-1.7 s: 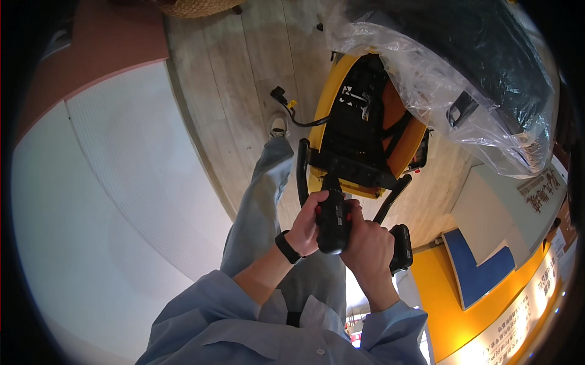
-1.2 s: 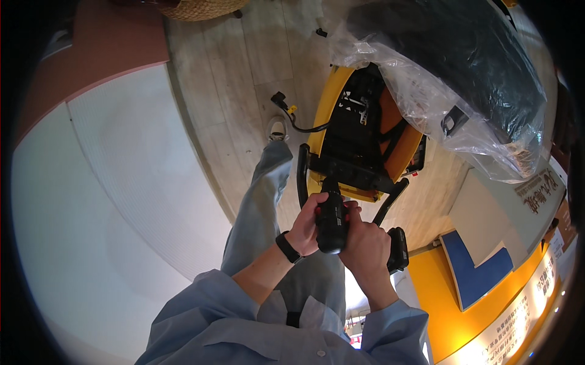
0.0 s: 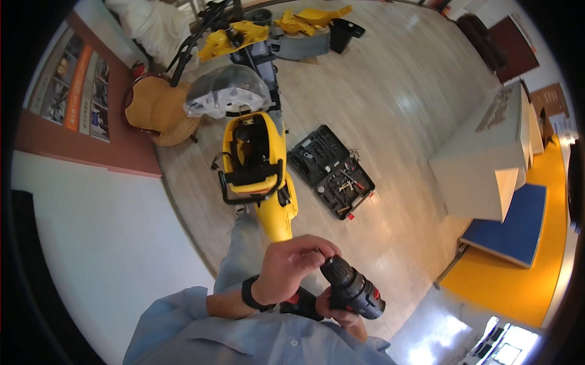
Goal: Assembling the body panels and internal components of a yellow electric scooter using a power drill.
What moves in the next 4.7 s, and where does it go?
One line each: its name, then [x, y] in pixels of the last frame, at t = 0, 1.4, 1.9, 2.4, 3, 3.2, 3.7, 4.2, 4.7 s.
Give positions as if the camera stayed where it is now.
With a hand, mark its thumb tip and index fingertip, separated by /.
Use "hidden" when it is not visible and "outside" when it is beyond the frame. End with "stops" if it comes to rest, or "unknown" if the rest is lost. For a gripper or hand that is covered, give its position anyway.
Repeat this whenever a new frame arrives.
black and red cordless drill: [352, 292] [414, 266] [389, 253] [363, 222] [269, 124] [263, 120] [266, 110] [261, 108] [258, 107]
metal screwdriver bit: [320, 253] [413, 216] [366, 216] [319, 215] hidden hidden hidden hidden hidden
left hand: [320, 256]/[327, 252] [415, 227]/[421, 233] [364, 228]/[378, 232] [331, 223]/[340, 217] [262, 134]/[264, 129] [261, 125]/[260, 124] [262, 118]/[262, 121] stops
right hand: [330, 315]/[321, 294] [411, 261]/[427, 248] [398, 252]/[391, 237] [367, 240]/[364, 228] [273, 137]/[272, 137] [268, 126]/[269, 126] [273, 118]/[273, 118] [265, 116]/[270, 117] [264, 114]/[267, 118]

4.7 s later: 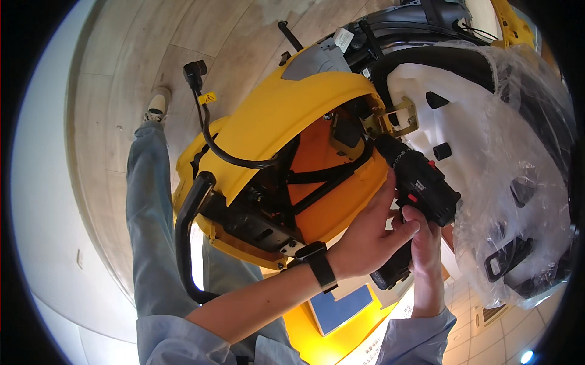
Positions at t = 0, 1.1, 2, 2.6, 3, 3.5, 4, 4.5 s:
black and red cordless drill: [423, 182] [427, 178] [430, 175] [432, 174] [427, 174] [427, 251] outside outside
left hand: [415, 226]/[391, 169] [417, 218]/[390, 159] [424, 214]/[422, 179] [422, 214]/[419, 180] [421, 211]/[420, 183] [403, 277]/[413, 251] outside outside
right hand: [411, 206]/[398, 193] [404, 199]/[393, 186] [415, 211]/[412, 196] [416, 213]/[413, 199] [411, 209]/[410, 201] [399, 278]/[396, 259] outside outside

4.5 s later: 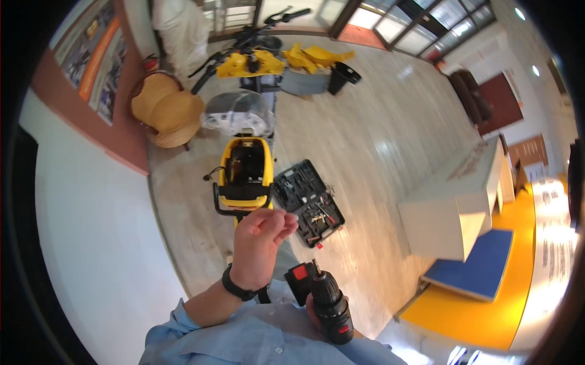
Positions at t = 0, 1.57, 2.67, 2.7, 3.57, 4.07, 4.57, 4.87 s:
black and red cordless drill: [327, 306] [421, 332] [454, 269] [456, 269] [471, 262] [456, 252] [438, 270] [440, 265]
metal screwdriver bit: [315, 265] [424, 311] [453, 245] [455, 245] [469, 242] [453, 222] [433, 242] [441, 257]
left hand: [273, 216]/[289, 212] [446, 304]/[447, 306] [486, 228]/[481, 229] [488, 229]/[482, 230] [488, 230]/[482, 236] [471, 234]/[467, 233] [450, 256]/[447, 253] [447, 266]/[441, 255]
right hand: [311, 299]/[313, 299] [394, 330]/[398, 329] [444, 275]/[445, 272] [445, 274]/[447, 272] [461, 268]/[465, 256] [441, 255]/[442, 248] [425, 274]/[430, 259] [449, 264]/[450, 255]

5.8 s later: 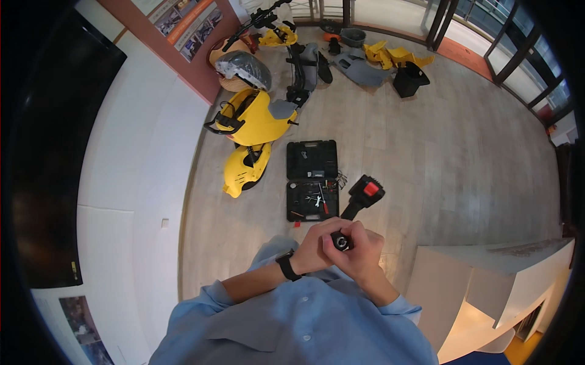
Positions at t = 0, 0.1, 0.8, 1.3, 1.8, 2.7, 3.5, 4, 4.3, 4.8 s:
black and red cordless drill: [350, 224] [353, 219] [280, 196] [300, 177] [313, 191] [318, 184] [308, 211] [302, 186] [295, 180] [291, 178]
metal screwdriver bit: [342, 243] [350, 235] hidden hidden [313, 198] [312, 195] [307, 207] [302, 188] [297, 184] [303, 178]
left hand: [348, 248]/[352, 227] [353, 252]/[354, 223] [190, 181]/[263, 190] [294, 203]/[308, 183] [307, 207]/[314, 197] [314, 199]/[314, 187] [303, 224]/[307, 216] [305, 196]/[304, 188] [299, 193]/[302, 181] [296, 192]/[304, 180]
right hand: [324, 238]/[345, 235] [329, 230]/[350, 227] [330, 206]/[368, 210] [294, 160]/[307, 172] [289, 182]/[310, 190] [294, 181]/[310, 185] [286, 204]/[297, 192] [298, 179]/[317, 150] [272, 186]/[292, 165] [274, 183]/[283, 162]

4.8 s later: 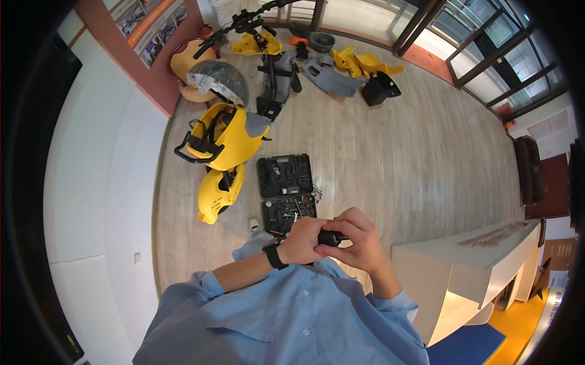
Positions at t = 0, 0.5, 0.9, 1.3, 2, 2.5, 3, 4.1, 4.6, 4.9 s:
black and red cordless drill: [329, 238] [325, 238] [324, 242] [320, 245] [299, 232] [252, 228] [268, 229] [279, 226] [278, 225] [285, 212]
metal screwdriver bit: [343, 237] [334, 240] [333, 246] [337, 237] [345, 222] [322, 182] [316, 190] hidden hidden hidden
metal driver bit: hidden hidden hidden hidden hidden hidden hidden hidden [313, 175] [329, 149]
left hand: [331, 248]/[335, 234] [325, 245]/[327, 232] [330, 251]/[332, 237] [326, 254]/[326, 241] [300, 241]/[295, 235] [252, 239]/[248, 236] [268, 238]/[265, 235] [280, 231]/[277, 229] [281, 232]/[277, 227] [287, 222]/[282, 216]
right hand: [318, 248]/[327, 228] [309, 251]/[325, 229] [322, 257]/[330, 239] [320, 260]/[322, 241] [354, 221]/[356, 221] [323, 187]/[319, 184] [318, 189]/[317, 190] [307, 181]/[308, 179] [315, 173]/[313, 172] [329, 149]/[328, 145]

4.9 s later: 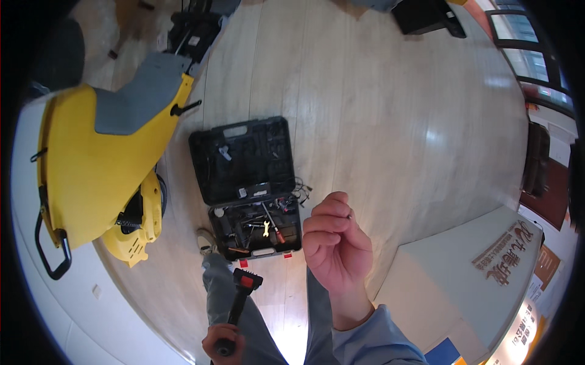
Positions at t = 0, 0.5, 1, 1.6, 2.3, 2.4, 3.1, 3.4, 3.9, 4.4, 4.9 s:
black and red cordless drill: [236, 312] [246, 338] outside hidden hidden hidden hidden hidden hidden hidden hidden
metal driver bit: [349, 216] [502, 322] hidden hidden hidden hidden hidden hidden hidden hidden hidden
left hand: [243, 337]/[230, 335] [251, 360]/[236, 363] unknown
right hand: [349, 213]/[348, 196] [498, 323]/[518, 291] unknown

